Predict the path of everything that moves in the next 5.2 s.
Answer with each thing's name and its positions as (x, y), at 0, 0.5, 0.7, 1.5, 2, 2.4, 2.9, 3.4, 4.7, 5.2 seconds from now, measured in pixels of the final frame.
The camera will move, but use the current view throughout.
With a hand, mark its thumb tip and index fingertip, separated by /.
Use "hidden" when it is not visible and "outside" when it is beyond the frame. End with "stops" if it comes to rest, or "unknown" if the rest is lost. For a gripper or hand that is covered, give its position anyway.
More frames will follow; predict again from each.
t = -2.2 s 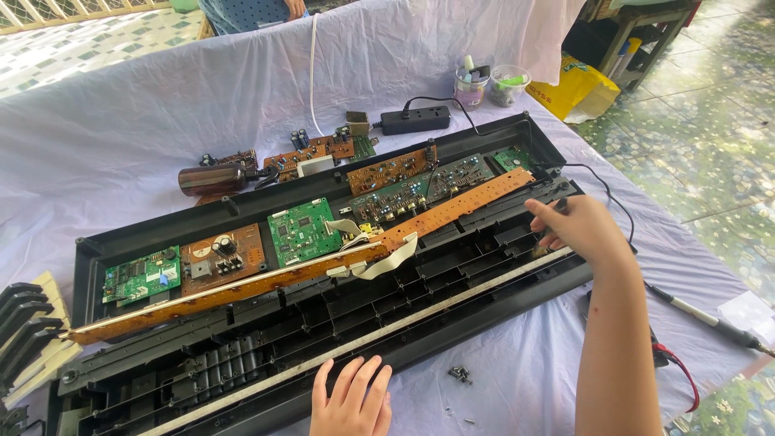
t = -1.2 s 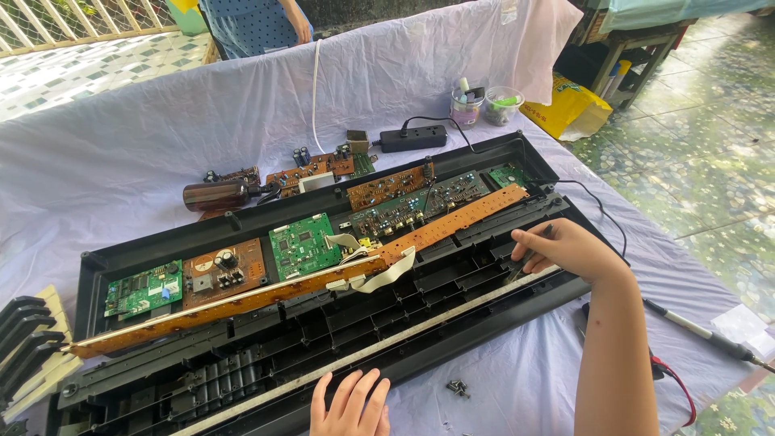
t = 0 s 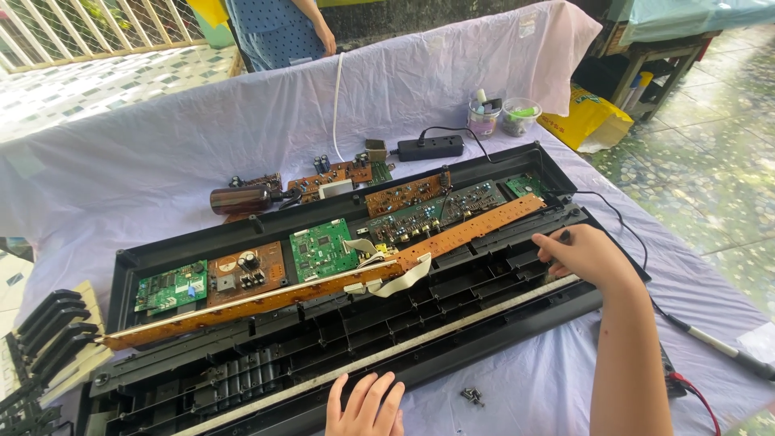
small paintbrush with dark handle: (555, 254) (523, 265) (524, 267) (494, 279) (522, 328) (547, 333) (475, 336) (438, 354) (348, 379) (360, 364)
left hand: (393, 403)/(401, 388) (392, 406)/(400, 388) (394, 406)/(401, 388) (395, 412)/(401, 391) (395, 415)/(399, 390) (394, 414)/(400, 390) (394, 411)/(400, 388) (393, 411)/(399, 388) (409, 435)/(420, 417) (409, 434)/(417, 416)
right hand: (532, 238)/(541, 267) (516, 240)/(512, 269) (505, 243)/(512, 274) (488, 270)/(475, 279) (559, 313)/(544, 320) (583, 343)/(573, 340) (489, 331)/(473, 333) (451, 349)/(434, 352) (343, 365)/(340, 387) (352, 355)/(351, 373)

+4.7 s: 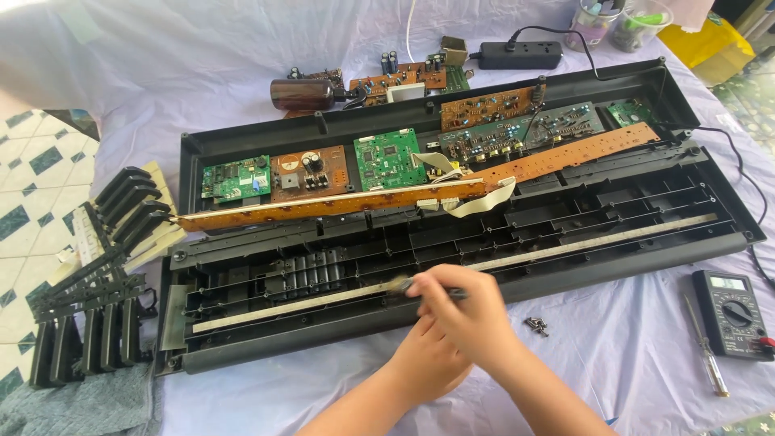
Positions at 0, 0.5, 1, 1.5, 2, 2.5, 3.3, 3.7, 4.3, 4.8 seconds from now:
small paintbrush with dark handle: (424, 289) (440, 278) (463, 269) (500, 262) (518, 320) (515, 321) (517, 330) (522, 330) (531, 327) (632, 346)
left hand: (469, 349)/(481, 336) (471, 348)/(482, 334) (470, 345)/(477, 339) (469, 349)/(478, 342) (453, 332)/(438, 301) (446, 319)/(450, 310) (447, 334)/(445, 330) (447, 328)/(450, 320) (441, 326)/(443, 327) (376, 263)/(380, 263)
right hand: (422, 275)/(414, 296) (435, 267)/(428, 284) (488, 246)/(471, 261) (557, 263)/(541, 269) (573, 325)/(570, 360) (561, 332)/(561, 367) (560, 335)/(562, 369) (569, 333)/(571, 366) (578, 329)/(577, 362) (676, 342)/(663, 381)

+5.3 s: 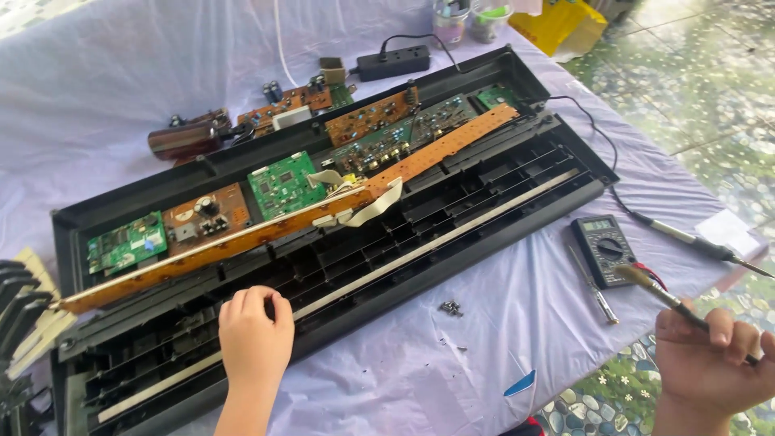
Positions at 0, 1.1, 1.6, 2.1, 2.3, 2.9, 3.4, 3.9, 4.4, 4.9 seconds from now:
small paintbrush with dark handle: (684, 311) (709, 260) (629, 246) (629, 246) (629, 246) hidden hidden hidden hidden hidden
long green and brown key contact board: (220, 251) (220, 251) (220, 251) (220, 251) (220, 251) (225, 260) (232, 292) (240, 300) (244, 311) (247, 312)
left hand: (275, 298)/(275, 300) (274, 295)/(272, 304) (273, 295)/(274, 297) (281, 338)/(275, 328) (274, 342)/(272, 332) (277, 339)/(276, 331) (216, 341)/(211, 336) (193, 337)/(199, 332) (195, 342)/(201, 342) (212, 344)/(212, 345)
right hand: (762, 333)/(732, 366) (738, 269)/(747, 273) unknown

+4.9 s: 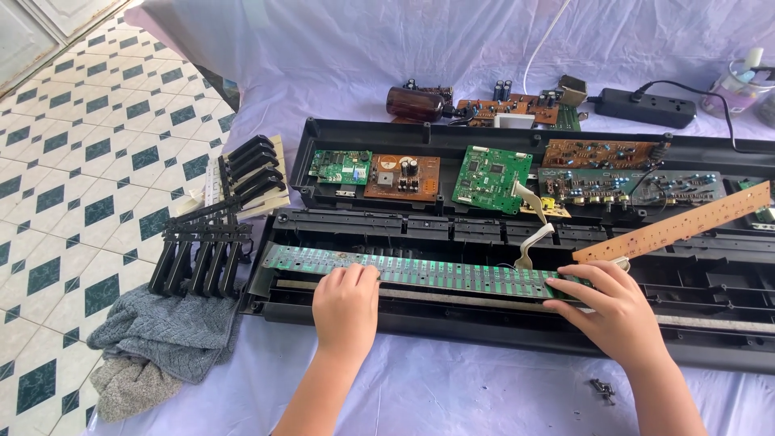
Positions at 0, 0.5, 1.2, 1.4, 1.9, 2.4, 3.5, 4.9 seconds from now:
shorter green and brown key contact board: (673, 226) (673, 226) (673, 226) (673, 226) (673, 226) (673, 226) (712, 251) (719, 293)
left hand: (372, 279)/(374, 280) (380, 281)/(381, 282) (397, 285)/(387, 276) (393, 282)/(390, 270) (399, 287)/(387, 270) (398, 286)/(387, 269) (390, 279)/(388, 267) (404, 289)/(390, 258)
right hand: (548, 304)/(550, 282) (552, 302)/(560, 276) (550, 308)/(563, 281) (551, 309)/(561, 282) (547, 305)/(558, 279) (544, 302)/(556, 276) (655, 258)/(647, 259) (638, 324)/(648, 308)

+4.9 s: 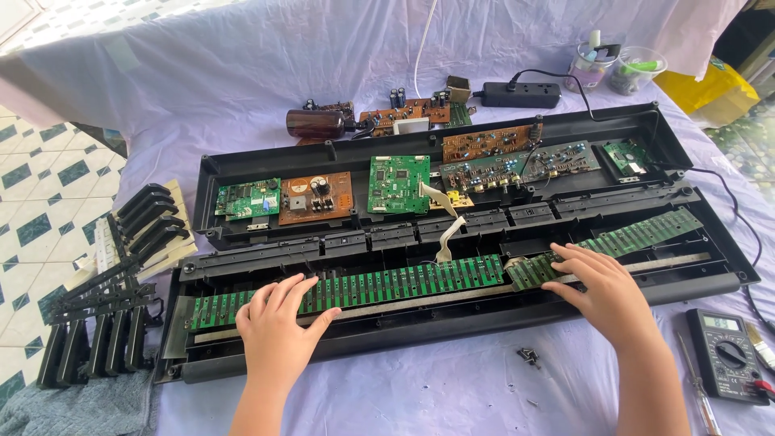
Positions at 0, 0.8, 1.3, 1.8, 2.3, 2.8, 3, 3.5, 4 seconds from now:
long green and brown key contact board: (349, 291) (350, 290) (351, 292) (343, 273) (347, 284) stops
shorter green and brown key contact board: (605, 247) (608, 245) (620, 261) (617, 255) (616, 257) (613, 240) stops
left hand: (335, 311)/(315, 283) (336, 310)/(319, 283) (394, 312)/(371, 265) (391, 278)/(383, 256) (395, 293)/(396, 268) (393, 302)/(388, 263) (394, 304)/(389, 265) (402, 299)/(391, 269) (398, 298)/(391, 265)
right hand: (550, 291)/(555, 273) (546, 276)/(541, 245) (547, 271)/(547, 244) (542, 249)/(543, 227) (542, 269)/(537, 241) (554, 269)/(532, 247) stops

